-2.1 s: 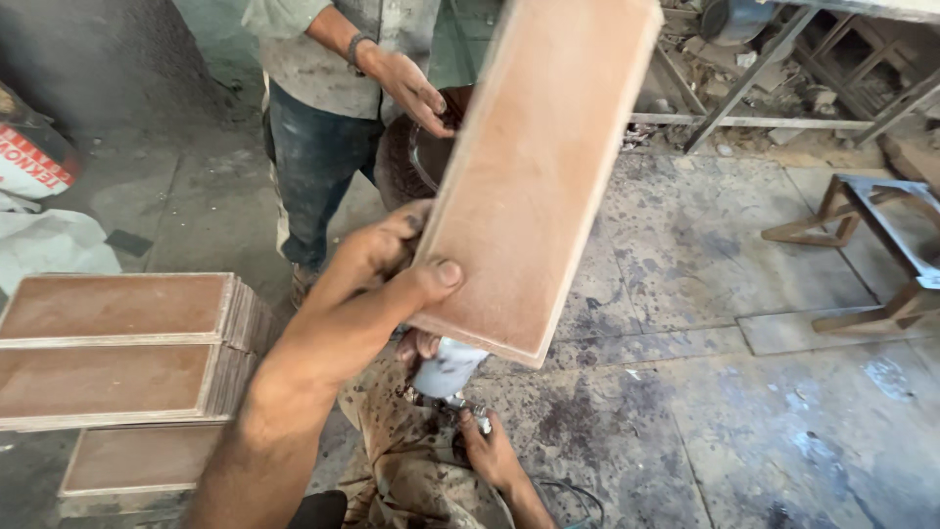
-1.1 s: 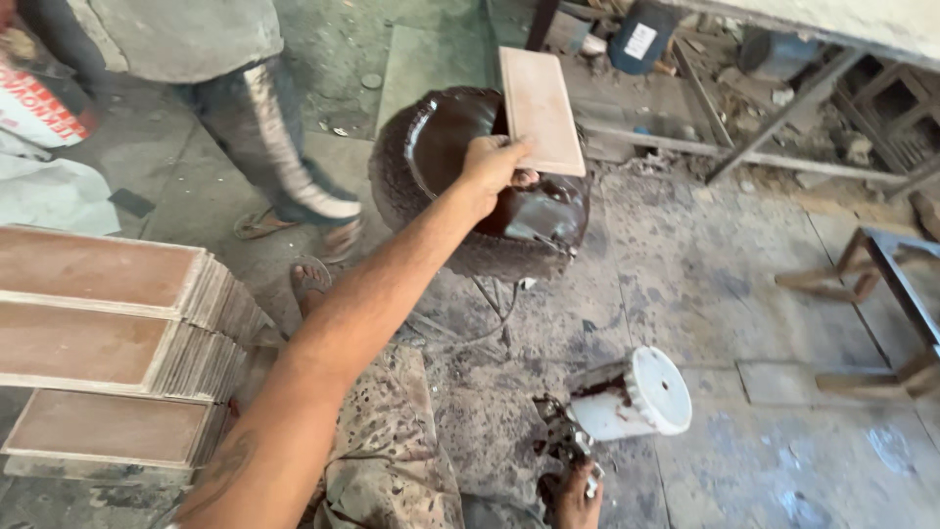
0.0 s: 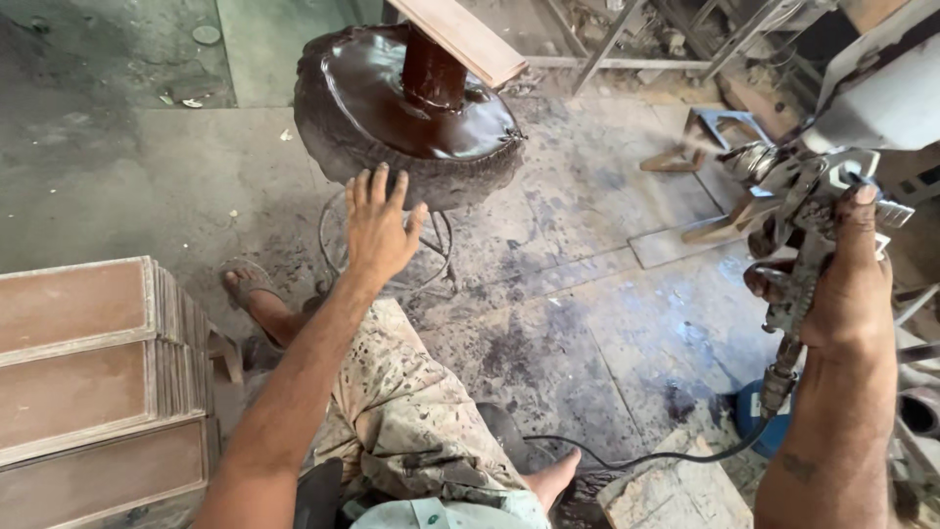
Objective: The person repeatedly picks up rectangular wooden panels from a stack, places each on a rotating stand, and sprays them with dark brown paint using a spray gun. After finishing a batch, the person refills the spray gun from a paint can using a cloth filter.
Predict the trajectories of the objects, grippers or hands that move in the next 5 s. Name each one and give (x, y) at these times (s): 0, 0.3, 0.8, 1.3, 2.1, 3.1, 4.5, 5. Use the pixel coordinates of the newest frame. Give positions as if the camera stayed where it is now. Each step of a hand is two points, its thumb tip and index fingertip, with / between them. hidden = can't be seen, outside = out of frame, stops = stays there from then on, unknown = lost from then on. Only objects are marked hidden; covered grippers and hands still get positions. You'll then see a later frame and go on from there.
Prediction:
rectangular wooden panel: (455, 29) (429, 21) (409, 18) (381, 9) (382, 35) (409, 69) (429, 62) (427, 61)
spray gun with white cup: (822, 169) (815, 126) (758, 114) (677, 64) (768, 77) (801, 194) (763, 134) (693, 115)
paint-coated rotating stand: (408, 118) (399, 118) (393, 119) (387, 119) (389, 127) (396, 145) (399, 132) (402, 130)
left hand: (423, 207)/(402, 175) (453, 225)/(438, 193) (383, 196)/(359, 155) (427, 227)/(410, 178) (426, 233)/(411, 181) (488, 248)/(497, 205) (407, 236)/(395, 196) (414, 239)/(399, 196)
right hand: (875, 189)/(790, 211) (864, 141)/(773, 172) (800, 127)/(725, 151) (721, 72)/(649, 120) (817, 99)/(734, 113) (856, 234)/(777, 232) (797, 161)/(734, 178) (740, 139)/(665, 165)

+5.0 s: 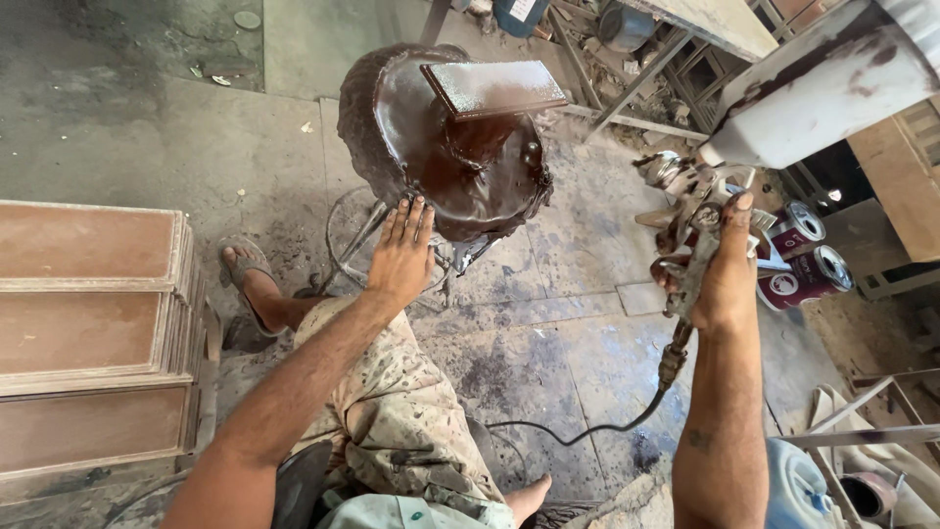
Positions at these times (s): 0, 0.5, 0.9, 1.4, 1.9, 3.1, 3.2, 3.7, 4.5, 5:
rectangular wooden panel: (495, 87) (513, 71) stops
rectangular wooden panel: (91, 429) (91, 429) (91, 429) (91, 429) (65, 419) outside outside outside outside outside
spray gun with white cup: (715, 176) (762, 167) (567, 266) (386, 326) (390, 330) (377, 325) (380, 326) (386, 320) stops
round white cup lid: hidden hidden (648, 190) (396, 258) (406, 256) (384, 253) (385, 251) (396, 248) stops
left hand: (432, 246)/(426, 204) (434, 250)/(430, 208) (358, 312)/(345, 276) (204, 424)/(176, 403) (192, 412)/(74, 417) outside outside outside (112, 183)/outside (177, 142)/outside
right hand: (754, 203)/(683, 216) (785, 190)/(739, 204) (586, 290)/(563, 317) (415, 353)/(429, 350) (419, 351)/(431, 352) (408, 349)/(413, 356) (408, 346)/(412, 356) (414, 344)/(415, 349) (414, 345)/(414, 355) (413, 346)/(424, 349)

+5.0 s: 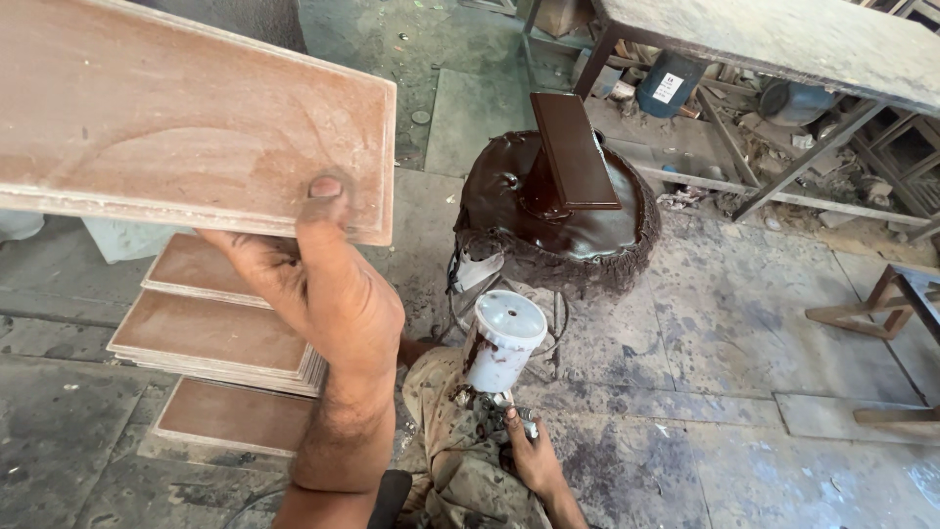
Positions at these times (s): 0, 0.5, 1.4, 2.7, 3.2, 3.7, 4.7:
rectangular wooden panel: (184, 121) (190, 165) (156, 279) (200, 124) (220, 91) (261, 94) (575, 173)
spray gun with white cup: (491, 386) (491, 388) (492, 386) (495, 387) (493, 385) (492, 386) (643, 436)
round white cup lid: (511, 316) (511, 316) (512, 316) (512, 316) (511, 315) (510, 314) (726, 392)
left hand: (321, 202)/(191, 178) (345, 216)/(258, 193) (358, 207)/(365, 212) (426, 178)/(246, 141) (414, 189)/(287, 109) (335, 205)/(370, 62) (569, 203)/(572, 204)
right hand: (512, 414)/(525, 420) (512, 414)/(527, 423) (513, 413)/(517, 427) (514, 415)/(517, 426) (513, 413)/(517, 429) (513, 414)/(516, 430) (655, 470)/(640, 475)

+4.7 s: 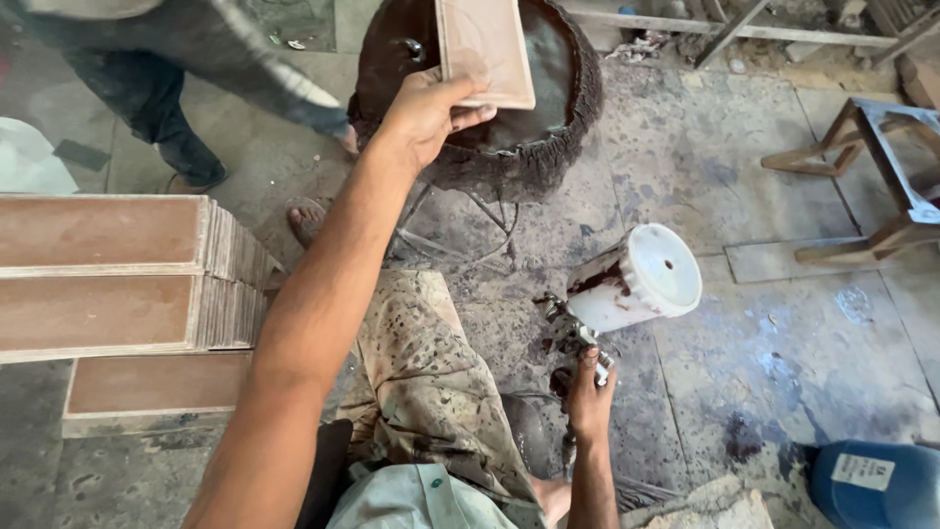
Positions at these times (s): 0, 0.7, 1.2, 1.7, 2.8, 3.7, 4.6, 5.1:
rectangular wooden panel: (483, 37) outside (493, 14) (486, 18) (536, 15) outside outside outside
spray gun with white cup: (585, 322) (729, 293) (902, 302) outside outside outside (896, 122) (734, 163)
round white cup lid: (664, 269) (934, 208) hidden hidden hidden hidden hidden hidden
paint-coated rotating stand: (477, 88) (467, 84) (466, 90) (460, 107) (482, 97) (479, 82) stops
left hand: (480, 80)/(486, 80) (481, 129)/(464, 125) (498, 235)/(480, 178) (528, 250)/(527, 201) (491, 261)/(470, 183) (480, 247)/(493, 182) (476, 219)/(497, 160) (488, 232)/(500, 171)
right hand: (595, 353)/(583, 357) (750, 334)/(695, 314) outside/(851, 352) outside/(924, 315) outside/(932, 177) outside/(908, 243) outside/(837, 163) (757, 208)/(680, 208)

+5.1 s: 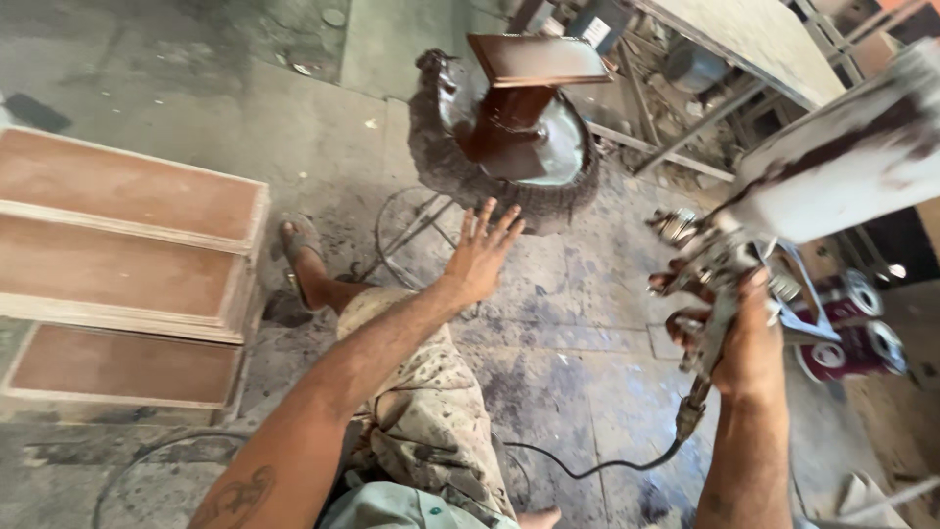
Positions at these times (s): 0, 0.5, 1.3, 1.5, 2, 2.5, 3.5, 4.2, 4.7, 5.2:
spray gun with white cup: (734, 242) (504, 363) (586, 479) (616, 506) (586, 504) (591, 469) (639, 467) (625, 480) (628, 499) (632, 510)
round white cup lid: hidden (539, 296) (639, 441) (665, 466) (601, 472) (470, 286) (541, 188) hidden hidden hidden
left hand: (496, 272)/(519, 222) (558, 321)/(561, 270) outside/(670, 430) outside/(717, 472) (632, 516)/(584, 441) (450, 259)/(487, 272) (543, 202)/(505, 164) (631, 522)/(652, 473) outside/(645, 475) outside/(653, 502)
right hand: (752, 273)/(688, 269) (490, 398)/(495, 407) (562, 484)/(581, 469) (600, 518)/(625, 512) outside/(608, 511) (574, 495)/(576, 500) (604, 474)/(607, 478) (594, 510)/(619, 509) outside outside

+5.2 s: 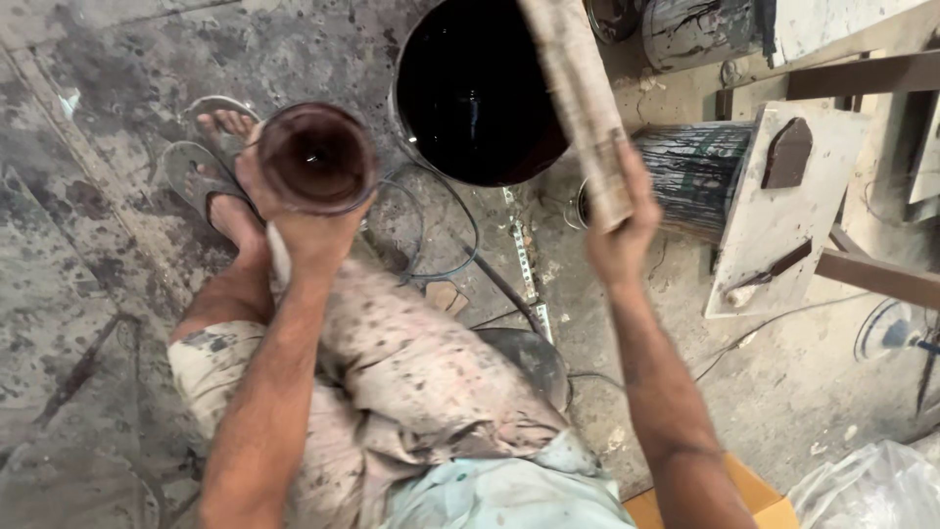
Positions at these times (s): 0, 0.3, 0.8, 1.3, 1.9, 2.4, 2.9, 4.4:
spray gun with white cup: (316, 179) (294, 151) (294, 125) (308, 129) (313, 105) (323, 100) (338, 74) (321, 81)
square paint-stained cover board: (577, 96) (622, 99) (528, 203) (529, 205) (511, 199) (511, 199) (511, 199) hidden
red patterned filter cloth: hidden (559, 28) (559, 28) (559, 28) outside outside outside (279, 32)
left hand: (375, 175)/(279, 129) (361, 157)/(267, 98) (364, 123)/(258, 63) (372, 142)/(289, 77) (376, 123)/(285, 53) (380, 113)/(283, 41) (388, 97)/(276, 26) (361, 83)/(275, 24)
right hand: (597, 175)/(617, 140) (633, 128)/(652, 112) (527, 211)/(544, 193) (514, 214)/(545, 186) (603, 26)/(605, 14) outside outside (384, 127)/(390, 108)

